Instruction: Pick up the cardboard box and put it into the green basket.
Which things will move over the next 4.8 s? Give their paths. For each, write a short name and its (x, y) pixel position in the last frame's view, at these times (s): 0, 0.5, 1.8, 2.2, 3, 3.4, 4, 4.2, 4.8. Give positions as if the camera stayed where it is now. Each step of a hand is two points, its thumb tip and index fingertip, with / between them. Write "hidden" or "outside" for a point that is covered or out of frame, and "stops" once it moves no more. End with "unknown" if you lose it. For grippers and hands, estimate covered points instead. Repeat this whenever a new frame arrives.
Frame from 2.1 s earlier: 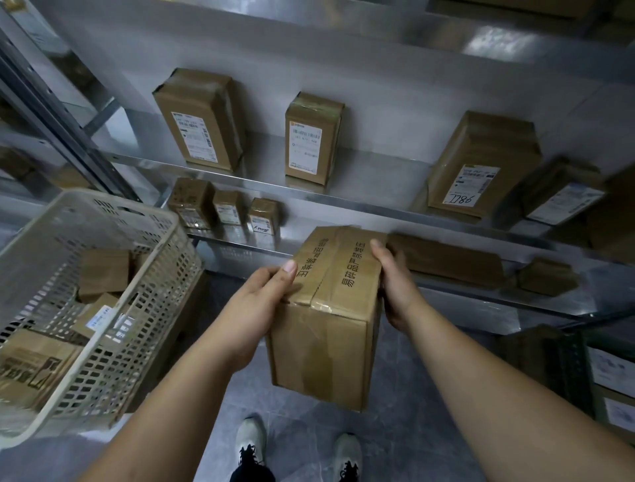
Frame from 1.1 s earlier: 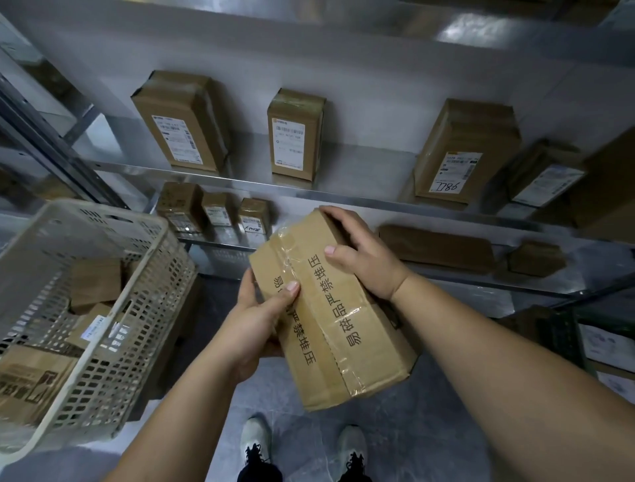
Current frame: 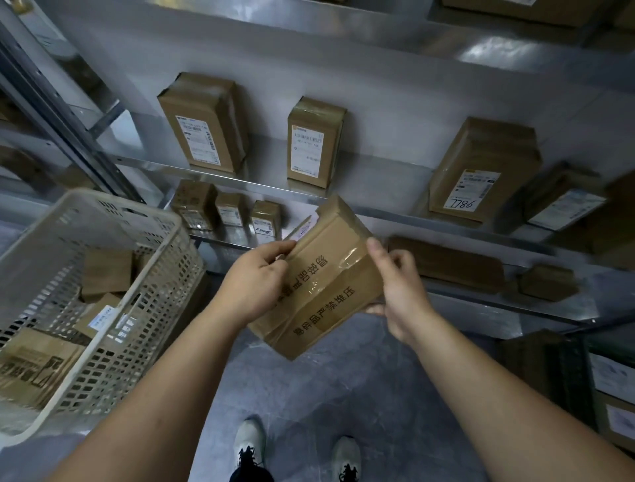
cardboard box with fragile print and pink note: (317, 280) (321, 290) (321, 250) (319, 258) (330, 270) (327, 264) (323, 271) (311, 263) (298, 237)
left hand: (282, 259)/(297, 238) (292, 267)/(317, 244) (260, 248)/(249, 218) (240, 241)/(247, 236) (260, 264)/(259, 230) (246, 240)/(255, 229) (223, 218)/(250, 227) (203, 223)/(218, 234) (228, 221)/(268, 232)
right hand: (368, 241)/(374, 255) (382, 258)/(367, 268) (396, 251)/(367, 272) (394, 225)/(372, 246) (413, 219)/(383, 235) (405, 238)/(379, 264) (398, 230)/(373, 253) (391, 222)/(383, 236) (341, 244)/(350, 227)

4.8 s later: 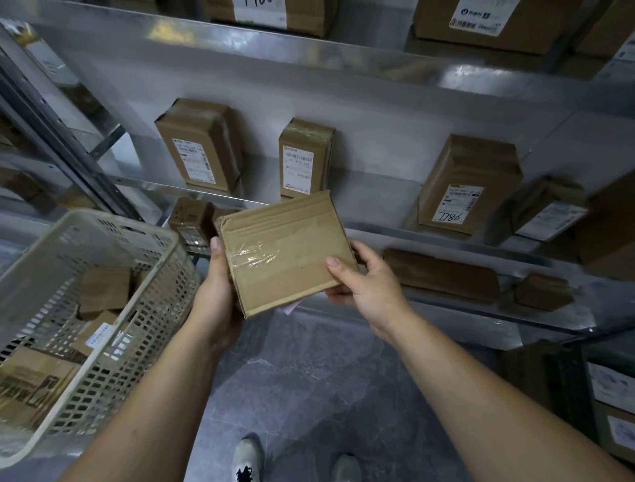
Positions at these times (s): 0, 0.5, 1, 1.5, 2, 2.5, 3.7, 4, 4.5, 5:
cardboard box with fragile print and pink note: (286, 253) (274, 261) (284, 263) (295, 280) (296, 291) (293, 294) (314, 332) (344, 363) (450, 444) outside
left hand: (218, 239)/(258, 249) (218, 250)/(236, 256) (199, 232)/(253, 258) (276, 244)/(251, 252) (276, 239)/(252, 260) (289, 271)/(253, 265) (272, 268)/(281, 280) (313, 288)/(320, 307) (428, 349)/(420, 365) (559, 421)/(548, 449)
right hand: (328, 259)/(336, 242) (334, 238)/(324, 232) (326, 250)/(327, 224) (316, 248)/(337, 234) (308, 270)/(342, 244) (310, 275)/(344, 253) (370, 297)/(362, 304) (411, 338)/(400, 340) (549, 441)/(522, 433) outside

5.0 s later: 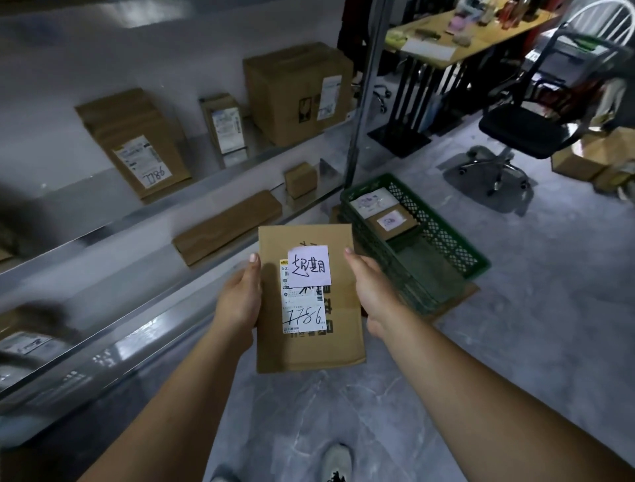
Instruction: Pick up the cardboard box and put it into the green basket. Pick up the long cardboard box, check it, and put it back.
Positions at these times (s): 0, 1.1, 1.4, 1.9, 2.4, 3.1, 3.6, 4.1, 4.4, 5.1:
cardboard box with fragile print and pink note: (310, 298) (459, 267) (483, 249) (454, 207) (436, 188) (463, 206) (445, 235) (431, 247) (432, 242) (430, 238)
left hand: (251, 250)/(269, 271) (423, 216)/(426, 239) (443, 203)/(442, 224) (429, 169)/(429, 185) (428, 155)/(424, 177) (462, 174)/(455, 194) (449, 206)/(440, 225) (440, 219)/(424, 237) (443, 215)/(426, 233) (461, 139)/(463, 151)
right hand: (346, 246)/(345, 258) (508, 246)/(499, 251) (526, 230)/(518, 234) (496, 190)/(487, 205) (476, 187)/(468, 198) (493, 207)/(483, 219) (471, 233)/(463, 243) (452, 241)/(451, 258) (456, 235)/(454, 254) (497, 140)/(491, 153)

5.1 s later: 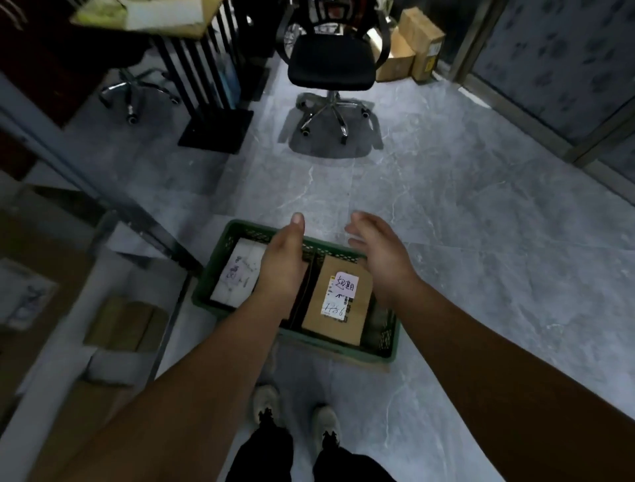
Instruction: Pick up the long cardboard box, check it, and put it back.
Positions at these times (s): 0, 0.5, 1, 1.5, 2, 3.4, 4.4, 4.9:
long flat cardboard box: (79, 422) (79, 422) (79, 422) (79, 422) (79, 422) (79, 422) (78, 409) (70, 427)
left hand: (297, 220)/(311, 235) (109, 329)/(161, 309) outside unknown
right hand: (353, 211)/(351, 214) (232, 287)/(231, 283) outside outside outside outside (68, 481)/(67, 431) outside/(66, 460)

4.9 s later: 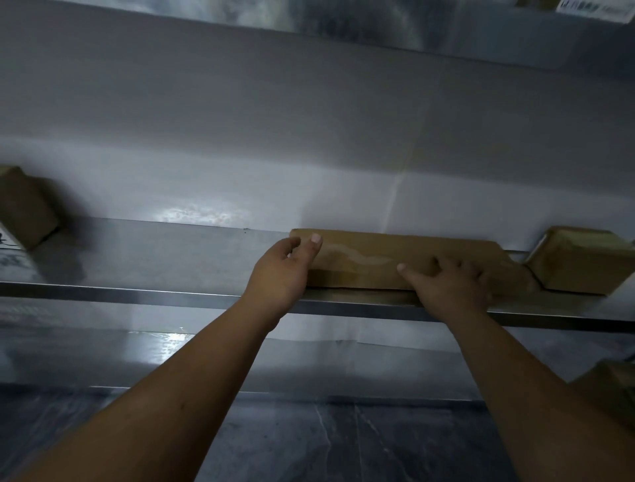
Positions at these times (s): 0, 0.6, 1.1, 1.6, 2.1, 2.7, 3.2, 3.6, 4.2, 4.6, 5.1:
long flat cardboard box: (405, 263) (349, 259) (311, 235) (288, 236) (257, 227) (193, 218) (210, 206) (208, 215) (176, 218) (142, 232) (222, 214)
left hand: (313, 228)/(299, 233) (246, 231)/(232, 234) (182, 235)/(178, 232) (156, 224)/(151, 231) (90, 189)/(100, 203) (227, 269)/(247, 206) (145, 214)/(179, 176) (140, 228)/(166, 187) (55, 214)/(90, 130) unknown
right hand: (398, 261)/(436, 253) (380, 266)/(438, 249) (373, 256)/(444, 226) (366, 245)/(432, 227) (393, 221)/(391, 233) (347, 216)/(340, 222) (371, 176)/(343, 214) (266, 185)/(245, 230) (208, 196)/(179, 199) (182, 194)/(209, 202) (216, 199)/(288, 198)

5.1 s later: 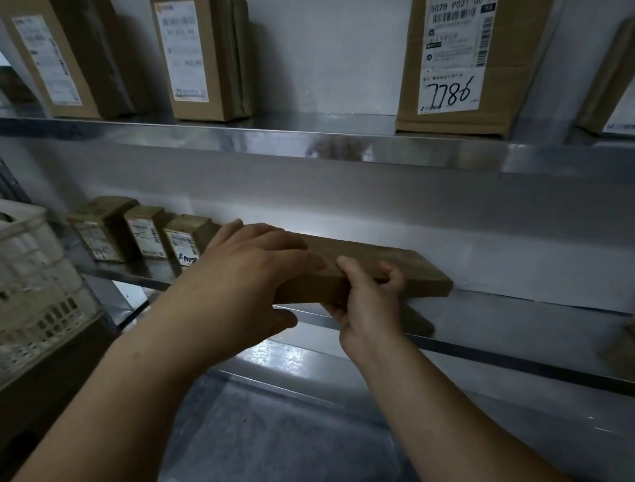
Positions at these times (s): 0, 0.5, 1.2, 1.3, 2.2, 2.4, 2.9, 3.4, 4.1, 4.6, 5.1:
long flat cardboard box: (342, 268) (353, 261) (327, 267) (328, 267) (328, 276) (337, 275) (332, 254) (306, 264) (333, 291) (315, 329) (275, 323)
left hand: (296, 321)/(328, 257) (273, 281)/(299, 246) (231, 290)/(252, 249) (231, 289)/(251, 248) (224, 294)/(218, 268) (226, 298)/(203, 261) (277, 278)/(286, 243) (261, 264)/(271, 258) (241, 258)/(237, 261) (277, 256)/(276, 291) (261, 308)/(263, 301)
right hand: (340, 259)/(381, 258) (340, 256)/(381, 251) (442, 243)/(448, 252) (441, 249)/(440, 263) (433, 303)/(430, 276) (436, 289)/(436, 255) (352, 281)/(352, 232) (364, 246)/(349, 254) (326, 290)/(313, 294) (326, 291)/(317, 305) (310, 296)/(312, 278)

